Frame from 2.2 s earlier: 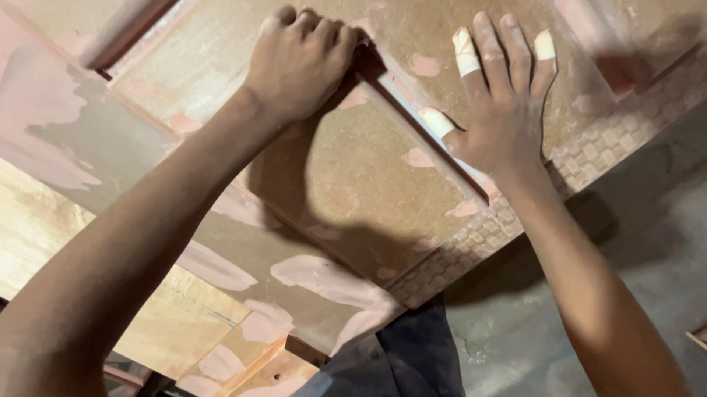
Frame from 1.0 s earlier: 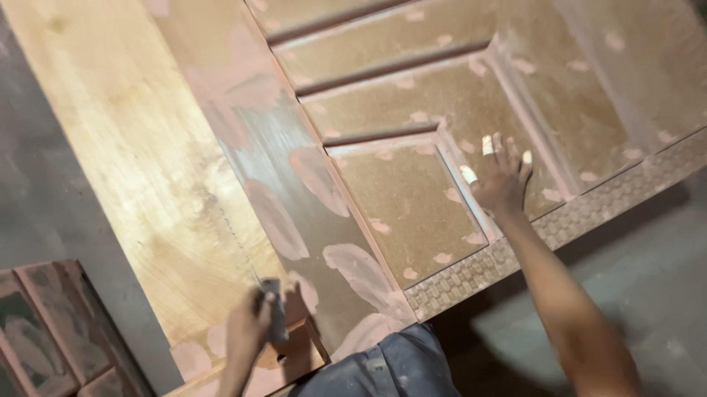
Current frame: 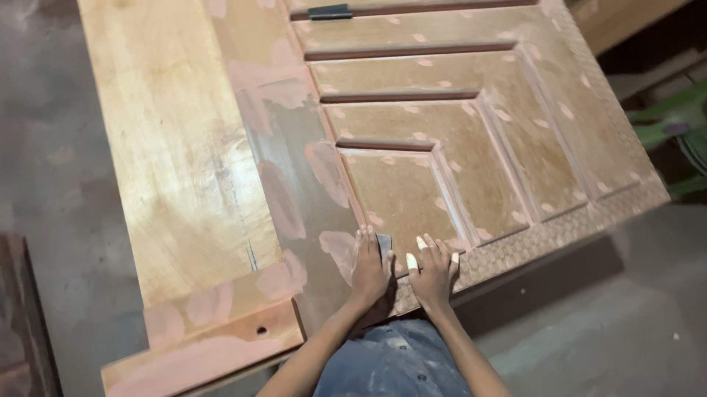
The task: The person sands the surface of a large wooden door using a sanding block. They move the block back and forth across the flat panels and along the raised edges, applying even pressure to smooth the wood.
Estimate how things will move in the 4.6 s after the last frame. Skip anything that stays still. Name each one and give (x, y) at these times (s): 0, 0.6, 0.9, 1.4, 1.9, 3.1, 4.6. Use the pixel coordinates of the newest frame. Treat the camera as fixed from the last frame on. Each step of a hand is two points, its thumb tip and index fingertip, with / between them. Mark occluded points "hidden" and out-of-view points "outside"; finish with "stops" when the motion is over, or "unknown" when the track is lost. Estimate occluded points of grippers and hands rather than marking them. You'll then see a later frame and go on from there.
small folded gray sandpaper: (383, 247) (392, 245) (393, 235) (359, 178) hidden hidden hidden
left hand: (391, 252)/(369, 226) (406, 262)/(393, 244) (406, 257)/(394, 241) (371, 202)/(362, 183) (369, 197)/(353, 168) (365, 189)/(352, 169) (407, 273)/(397, 258)
right hand: (410, 257)/(419, 238) (427, 234)/(421, 220) (419, 220)/(414, 207) (393, 183)/(387, 168) (394, 183)/(389, 165) (395, 185)/(391, 165) (392, 177)/(391, 159)

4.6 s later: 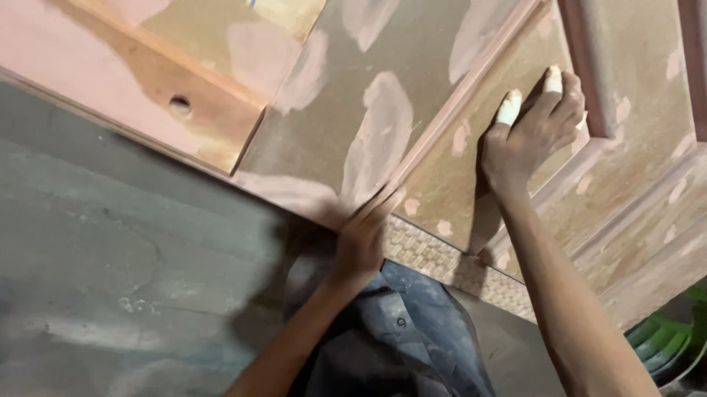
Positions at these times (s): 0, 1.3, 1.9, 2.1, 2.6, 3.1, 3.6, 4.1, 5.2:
small folded gray sandpaper: hidden (394, 195) (421, 166) hidden hidden hidden hidden (430, 211) (375, 258)
left hand: (386, 214)/(401, 187) (379, 231)/(394, 207) (404, 195)/(417, 167) (467, 123)/(481, 89) (520, 71)/(544, 25) (527, 80)/(551, 23) (492, 161)/(503, 103) (449, 226)/(446, 182) (364, 270)/(372, 256)
right hand: (515, 99)/(550, 76) (505, 107)/(540, 81) (505, 102)/(545, 73) (507, 103)/(546, 78) (531, 119)/(554, 83) (542, 114)/(568, 77) (556, 109)/(575, 87) (556, 117)/(567, 94) (509, 120)/(525, 97)

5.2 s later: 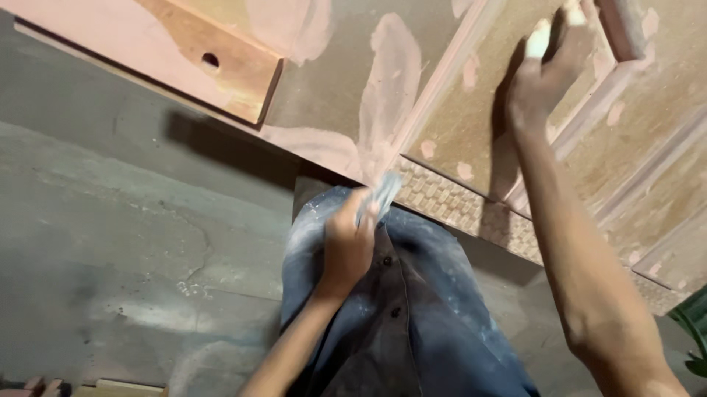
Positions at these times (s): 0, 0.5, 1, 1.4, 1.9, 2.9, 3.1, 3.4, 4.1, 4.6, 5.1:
small folded gray sandpaper: (383, 195) (396, 92) (419, 98) (467, 61) (523, 5) outside outside outside outside outside (444, 64)
left hand: (372, 206)/(381, 194) (373, 161)/(379, 158) (298, 171)/(304, 173) (316, 159)/(324, 164) (393, 125)/(385, 99) (417, 125)/(397, 94) (421, 124)/(407, 92) (424, 123)/(412, 94) (439, 113)/(429, 83) (441, 110)/(428, 79) (403, 107)/(390, 82)
right hand: (534, 42)/(553, 14) (428, 134)/(400, 90) (413, 146)/(389, 106) (445, 119)/(418, 84) (484, 77)/(452, 30) outside (539, 34)/outside outside (571, 8)/outside outside (451, 101)/(421, 82)

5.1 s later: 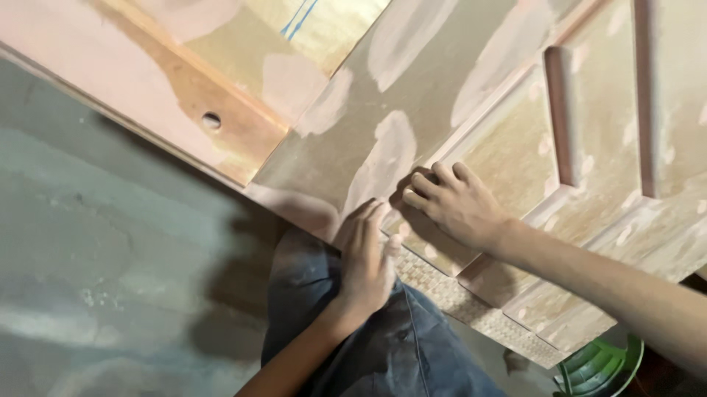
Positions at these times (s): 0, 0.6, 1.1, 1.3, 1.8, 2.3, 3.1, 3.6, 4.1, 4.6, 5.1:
small folded gray sandpaper: (431, 176) (580, 50) (565, 88) (620, 31) (596, 60) (573, 87) (608, 35) hidden hidden hidden (579, 90)
left hand: (402, 232)/(389, 200) (515, 169)/(498, 127) (541, 160)/(514, 127) (538, 160)/(510, 132) (520, 110)/(523, 82) (517, 95)/(530, 62) (515, 91)/(524, 62) (520, 83)/(528, 55) (523, 75)/(527, 47) (524, 76)/(529, 49) (529, 74)/(531, 46)
right hand: (434, 210)/(409, 187) (560, 85)/(547, 55) (571, 116)/(543, 82) (571, 86)/(560, 54) (571, 96)/(559, 68) (577, 105)/(557, 82) (581, 88)/(561, 59) (586, 81)/(557, 50) (570, 98)/(548, 68) (603, 90)/(568, 56) (582, 120)/(558, 86)

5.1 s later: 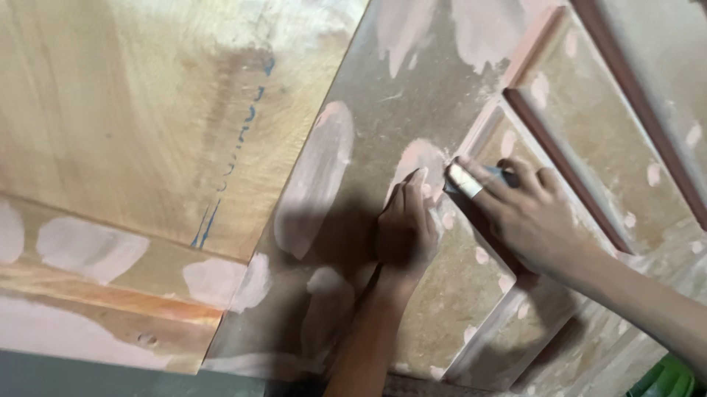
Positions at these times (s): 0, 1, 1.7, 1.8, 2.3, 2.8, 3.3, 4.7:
small folded gray sandpaper: (486, 176) (478, 151) (491, 146) (487, 155) (475, 123) (446, 205) (416, 152) (460, 109)
left hand: (423, 194)/(419, 166) (419, 189)/(415, 167) (417, 190)/(413, 170) (417, 189)/(412, 170) (418, 191)/(414, 171) (425, 192)/(421, 178) (416, 170)/(399, 160) (456, 118)/(448, 109)
right hand: (495, 204)/(465, 176) (513, 168)/(482, 142) (514, 174)/(489, 148) (508, 187)/(480, 161) (492, 184)/(464, 151) (480, 222)/(453, 187) (467, 205)/(477, 183) (481, 199)/(510, 158)

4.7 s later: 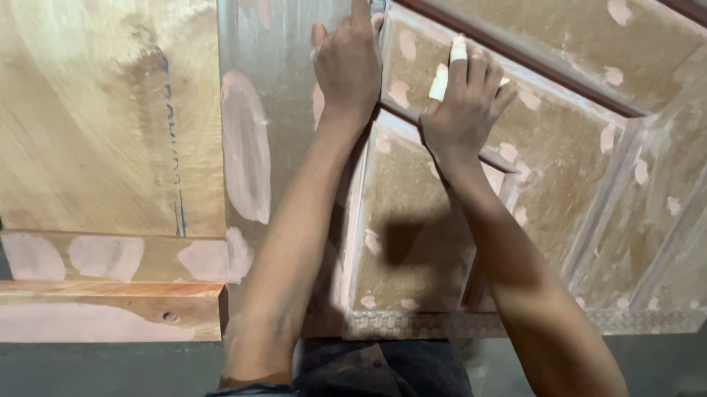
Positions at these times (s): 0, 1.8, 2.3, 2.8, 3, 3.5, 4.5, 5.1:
small folded gray sandpaper: (378, 9) (350, 206) (332, 273) (329, 282) (323, 294) (309, 322) hidden (325, 281)
left hand: (376, 21)/(366, 15) (346, 209)/(348, 200) (332, 270)/(332, 258) (328, 283)/(329, 283) (331, 240)/(327, 225) (312, 329)/(305, 340) (330, 235)/(323, 225) (328, 288)/(318, 291)

